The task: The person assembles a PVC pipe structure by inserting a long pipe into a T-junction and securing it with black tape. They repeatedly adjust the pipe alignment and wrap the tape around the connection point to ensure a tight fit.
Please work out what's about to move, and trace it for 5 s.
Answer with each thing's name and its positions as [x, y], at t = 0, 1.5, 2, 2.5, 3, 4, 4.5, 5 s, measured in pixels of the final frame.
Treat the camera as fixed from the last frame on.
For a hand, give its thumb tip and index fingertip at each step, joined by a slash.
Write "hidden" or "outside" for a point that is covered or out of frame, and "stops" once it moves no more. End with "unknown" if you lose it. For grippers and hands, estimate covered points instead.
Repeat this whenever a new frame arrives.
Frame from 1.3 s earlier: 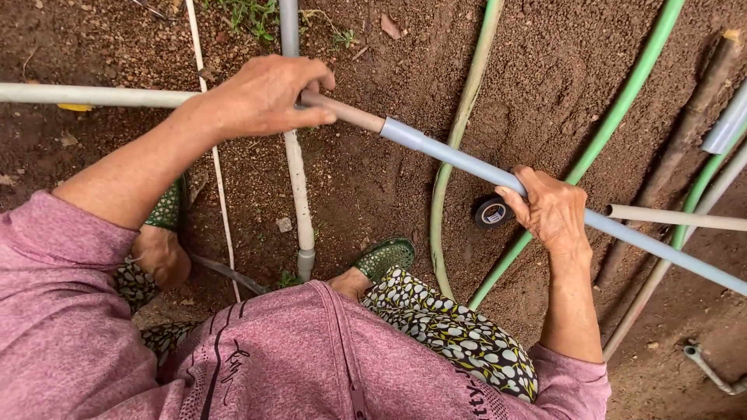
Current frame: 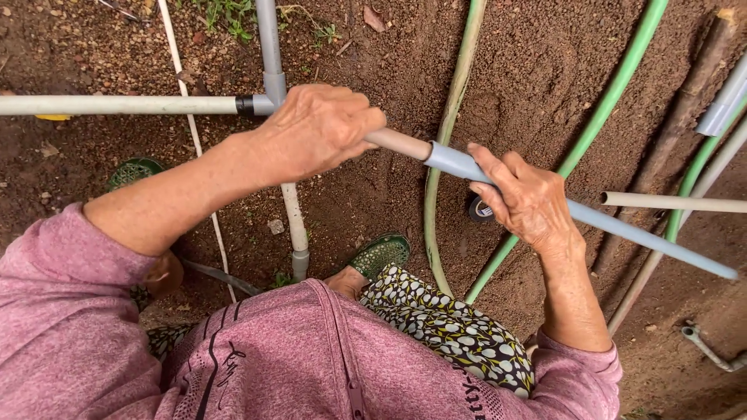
long blue-grey PVC pipe: [572, 210] [562, 220] [566, 212] [670, 233] outside [596, 207] [537, 206] [565, 201]
short tan pipe piece: [391, 140] [403, 129] [403, 139] [380, 139] [383, 136] [403, 133] [379, 142] [367, 122]
white pipe assembly with grey T-junction: [239, 105] [239, 105] [239, 105] [239, 105] [239, 105] [239, 105] [239, 105] [269, 105]
left hand: [370, 139]/[356, 135] [391, 128]/[402, 112] [379, 140]/[385, 120] [351, 127]/[352, 98] [358, 124]/[358, 97] [390, 131]/[393, 112] [367, 143]/[370, 133] [276, 120]/[250, 90]
right hand: [479, 184]/[476, 149] [484, 184]/[474, 145] [492, 191]/[487, 154] [581, 223]/[614, 190] [627, 308]/[689, 258] [479, 178]/[498, 138] [419, 169]/[410, 138] [404, 151]/[397, 124]

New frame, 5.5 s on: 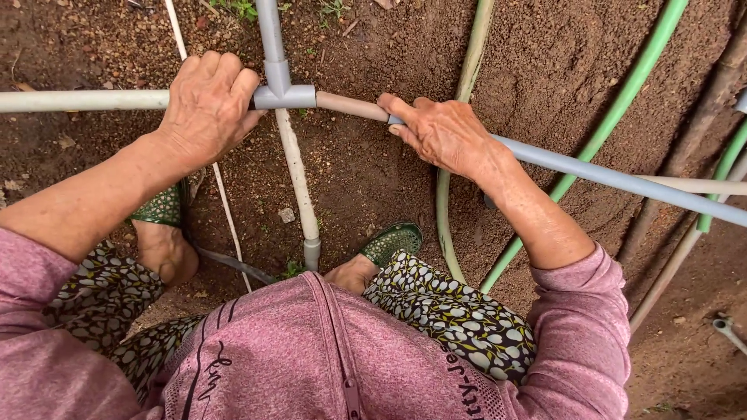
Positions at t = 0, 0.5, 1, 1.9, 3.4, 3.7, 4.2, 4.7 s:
long blue-grey PVC pipe: [572, 167] [568, 138] [554, 129] [556, 114] [568, 108] [569, 112] [571, 125] [578, 130]
white pipe assembly with grey T-junction: [266, 97] [265, 111] [271, 113] [273, 110] [271, 109] [271, 107] [270, 101] [226, 104]
left hand: [252, 105]/[244, 88] [261, 120]/[251, 108] [282, 125]/[273, 105] [282, 121]/[271, 106] [300, 119]/[263, 113] [304, 120]/[265, 114] [303, 121]/[270, 108] [341, 130]/[328, 101]
right hand: [391, 129]/[385, 109] [381, 127]/[394, 99] [361, 129]/[372, 118] [381, 122]/[385, 94] [394, 127]/[416, 108] [396, 127]/[423, 117] [397, 123]/[422, 119] [394, 127]/[415, 125]

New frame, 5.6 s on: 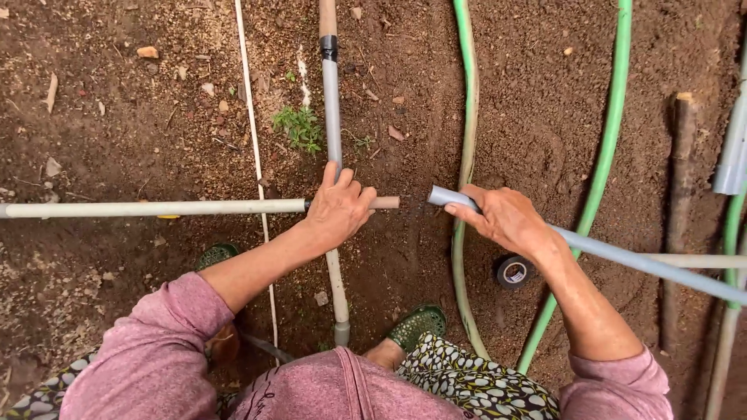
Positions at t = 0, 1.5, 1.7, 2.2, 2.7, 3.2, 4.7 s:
long blue-grey PVC pipe: [595, 247] [649, 238] [678, 243] [654, 261] stops
short tan pipe piece: [383, 203] [395, 186] [396, 185] [409, 190] [420, 182] [570, 107] [342, 48]
white pipe assembly with grey T-junction: [306, 205] [315, 191] [315, 190] [321, 194] [333, 189] [322, 191] [373, 218]
left hand: [367, 209]/[360, 203] [382, 199]/[376, 191] [381, 199]/[375, 192] [389, 197]/[382, 192] [388, 182]/[392, 180] [398, 181]/[393, 162] [337, 51]/[345, 80]
right hand: [452, 214]/[466, 217] [428, 244]/[441, 230] [444, 205]/[449, 192] [416, 182]/[408, 178] [428, 177]/[427, 180] [616, 117]/[607, 112] unknown

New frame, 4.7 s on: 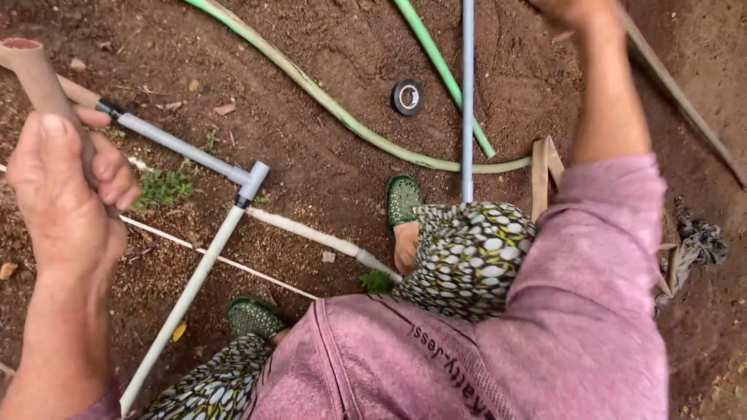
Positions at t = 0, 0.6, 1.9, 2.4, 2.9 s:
long blue-grey PVC pipe: [468, 82] [468, 82] outside outside outside
short tan pipe piece: [61, 117] [234, 74] [289, 76] [303, 35] [374, 31]
left hand: [56, 123]/[100, 130] [236, 75]/[261, 85] [311, 86]/[313, 86] [319, 51]/[330, 50] [372, 54]/[376, 45]

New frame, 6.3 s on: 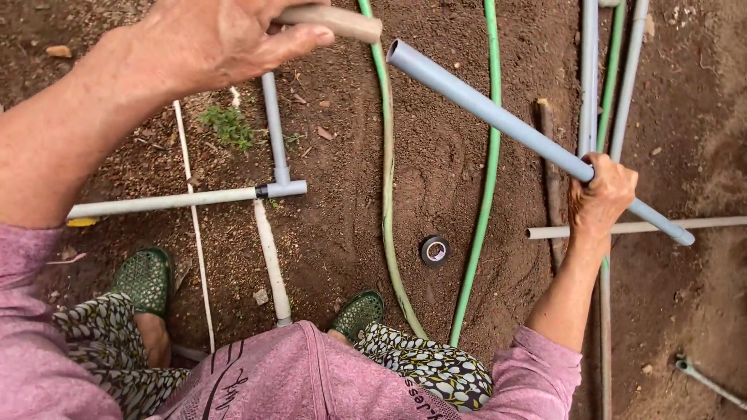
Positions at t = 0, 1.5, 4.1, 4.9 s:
long blue-grey PVC pipe: [549, 149] [496, 231] [453, 247] [459, 224]
short tan pipe piece: [330, 20] [451, 176] [394, 243] [455, 232]
long beige PVC pipe: [640, 226] hidden hidden [621, 224]
left hand: [316, 46]/[312, 37] [453, 194]/[457, 184] [399, 258]/[406, 249] [445, 231]/[464, 214]
right hand: [577, 153]/[588, 162] [599, 199]/[570, 198] unknown

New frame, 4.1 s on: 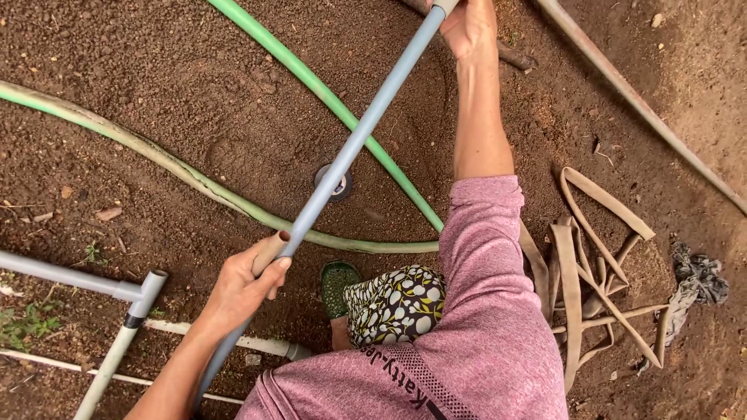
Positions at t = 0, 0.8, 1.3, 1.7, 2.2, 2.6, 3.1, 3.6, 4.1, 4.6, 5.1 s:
long blue-grey PVC pipe: [327, 187] [315, 152] [311, 173] [300, 181] [305, 172] [320, 151] [290, 164] [275, 169] [270, 171] [262, 175] [269, 177]
short tan pipe piece: [268, 253] [313, 172] [292, 196] [301, 195] [309, 189] [214, 193] [204, 273] [214, 263] [215, 257] [177, 268] outside
long beige PVC pipe: hidden [423, 9] [424, 6] outside outside outside outside outside outside outside outside
left hand: [285, 263]/[290, 238] [305, 181]/[300, 148] [300, 206]/[298, 178] [293, 206]/[289, 170] [292, 201]/[286, 174] [212, 211]/[209, 208] [218, 294]/[195, 284] [209, 281]/[210, 274] [208, 274]/[209, 271] [189, 280]/[182, 268] [15, 380]/[30, 380]

